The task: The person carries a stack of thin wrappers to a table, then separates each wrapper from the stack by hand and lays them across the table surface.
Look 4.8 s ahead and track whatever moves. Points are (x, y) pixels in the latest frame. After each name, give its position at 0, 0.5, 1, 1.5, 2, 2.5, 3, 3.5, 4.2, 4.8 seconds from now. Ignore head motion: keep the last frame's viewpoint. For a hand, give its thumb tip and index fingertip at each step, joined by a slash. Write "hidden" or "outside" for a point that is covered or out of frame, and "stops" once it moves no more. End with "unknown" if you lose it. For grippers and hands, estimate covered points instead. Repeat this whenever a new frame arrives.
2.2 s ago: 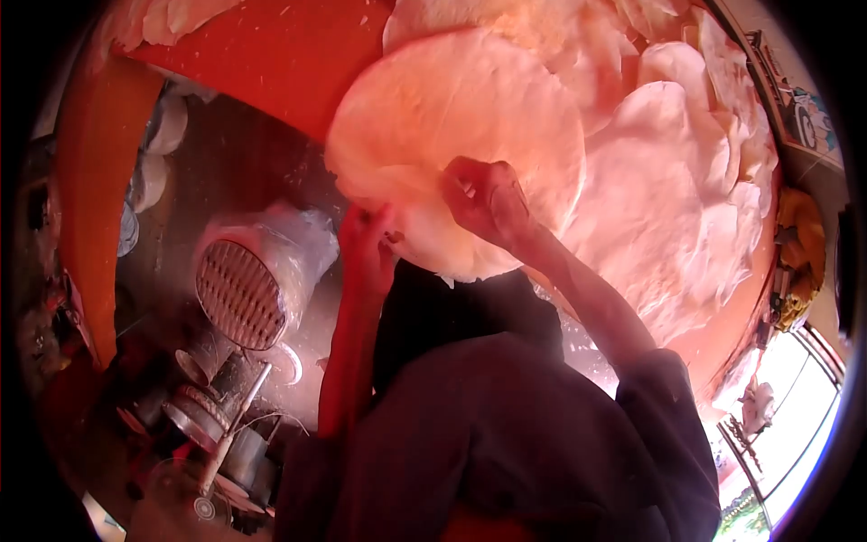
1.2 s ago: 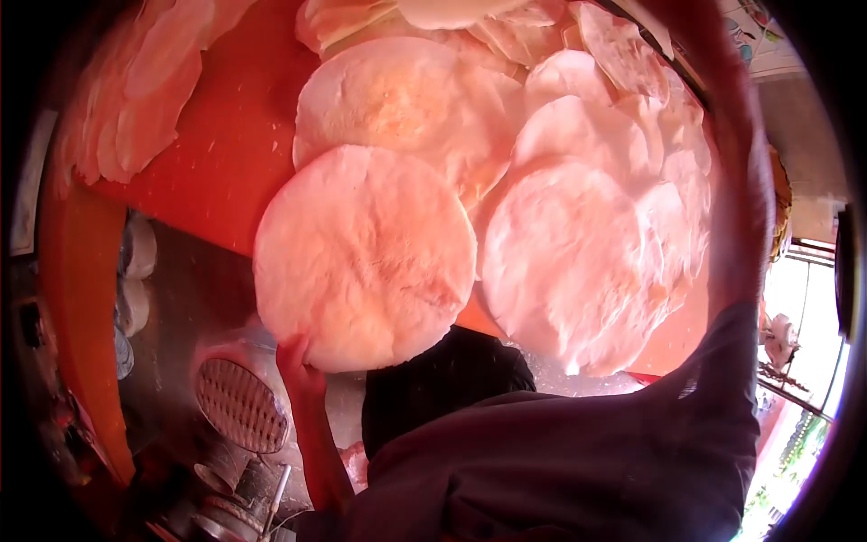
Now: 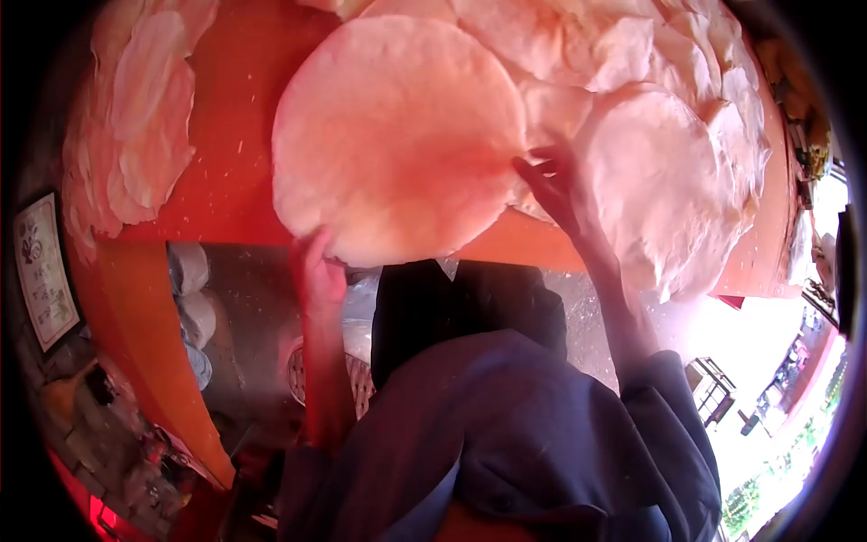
thin round wrapper: (398, 138) (412, 111) (381, 98) (385, 93) (479, 33) (488, 4) (465, 1) stops
thin round wrapper: (398, 142) (386, 187) (364, 197) (352, 176) (370, 158) (283, 194) (283, 142) (464, 111) (464, 129) (464, 129)
left hand: (317, 229)/(314, 208) (304, 202)/(320, 180) (288, 217)/(298, 203) (281, 215)/(279, 199) (274, 238)/(268, 218) (184, 253)/(179, 219) unknown
right hand: (518, 160)/(534, 134) (357, 206)/(352, 183) (385, 113)/(393, 110) (401, 106)/(444, 72) outside (442, 100)/(428, 64) (571, 152)/(482, 127) (580, 184)/(599, 158) (577, 224)/(607, 210) (575, 240)/(596, 233)

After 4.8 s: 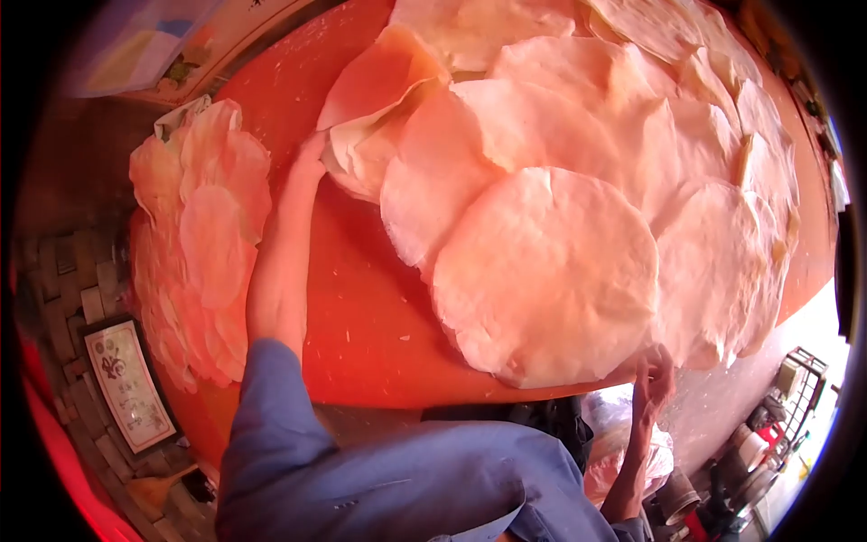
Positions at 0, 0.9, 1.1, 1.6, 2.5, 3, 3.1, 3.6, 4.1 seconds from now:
folded thin wrapper: (379, 115) (389, 31) (412, 82) (434, 107) stops
thin round wrapper: hidden hidden hidden (625, 321) (622, 388) (812, 378) (692, 282) (599, 276) (607, 276)
thin round wrapper: hidden hidden hidden (630, 326) (625, 394) (806, 404) (695, 300) (592, 291) (597, 294)
left hand: (334, 126)/(331, 126) (302, 30)/(302, 23) (332, 120)/(331, 118) (461, 289)/(459, 262) (462, 332)/(466, 311) (538, 362)/(547, 345) (529, 343)/(558, 341) (519, 338)/(548, 318) (550, 348)/(566, 334)
right hand: (644, 360)/(661, 345) (644, 371)/(654, 359) (652, 367)/(646, 358) (653, 336)/(645, 337) (666, 453)/(664, 445) (723, 469)/(728, 460) (638, 429)/(640, 421) (557, 405)/(581, 383) (567, 387)/(577, 367)

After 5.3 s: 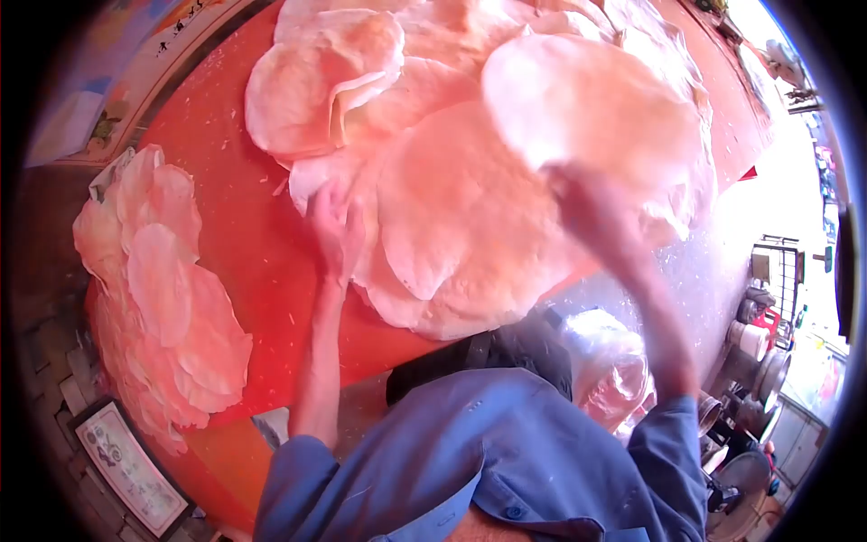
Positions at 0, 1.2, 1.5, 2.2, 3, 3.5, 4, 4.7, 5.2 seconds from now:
thin round wrapper: (591, 115) (559, 123) stops
thin round wrapper: hidden (675, 78) (675, 78) (690, 86) (676, 81) (679, 90) (691, 93) (691, 93) hidden
left hand: (357, 199)/(340, 182) (338, 158)/(357, 128) (350, 173)/(358, 144) (447, 251)/(428, 223) (467, 255)/(444, 236) (468, 254)/(445, 235) (474, 245)/(454, 227) (545, 330)/(545, 308) (489, 404)/(484, 388)
right hand: (565, 191)/(559, 175) (539, 279)/(566, 238) (540, 279)/(566, 240) (716, 158)/(714, 158) (717, 111)/(717, 117) (719, 125)/(727, 126) (734, 175)/(738, 174) (795, 405)/(816, 385) (701, 541)/outside

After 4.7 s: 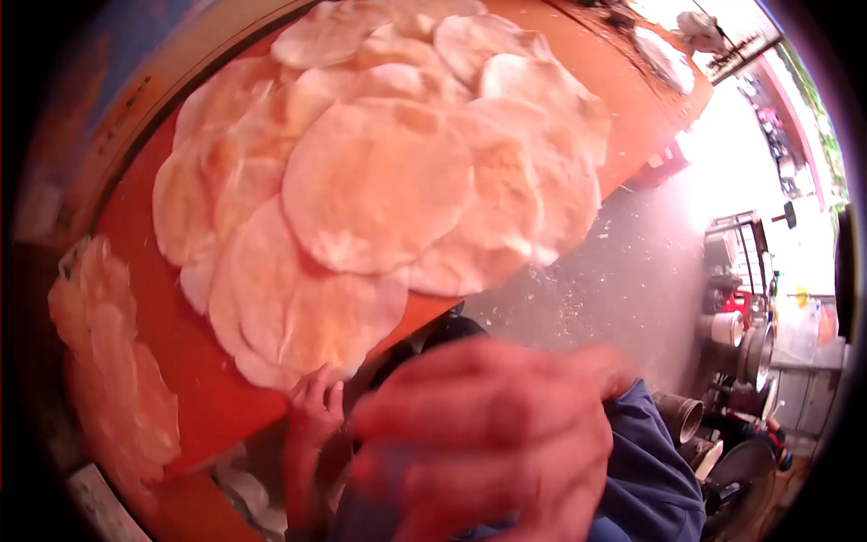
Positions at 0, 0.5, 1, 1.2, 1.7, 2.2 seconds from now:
left hand: (338, 384)/(330, 365) (328, 451)/(318, 436) (405, 497)/(367, 469) (420, 497)/(381, 472) (451, 492)/(409, 468) (447, 493)/(407, 470)
right hand: (417, 536)/(403, 534) outside (478, 365)/(434, 361) (490, 372)/(453, 361) (471, 368)/(442, 361) (476, 365)/(451, 359)

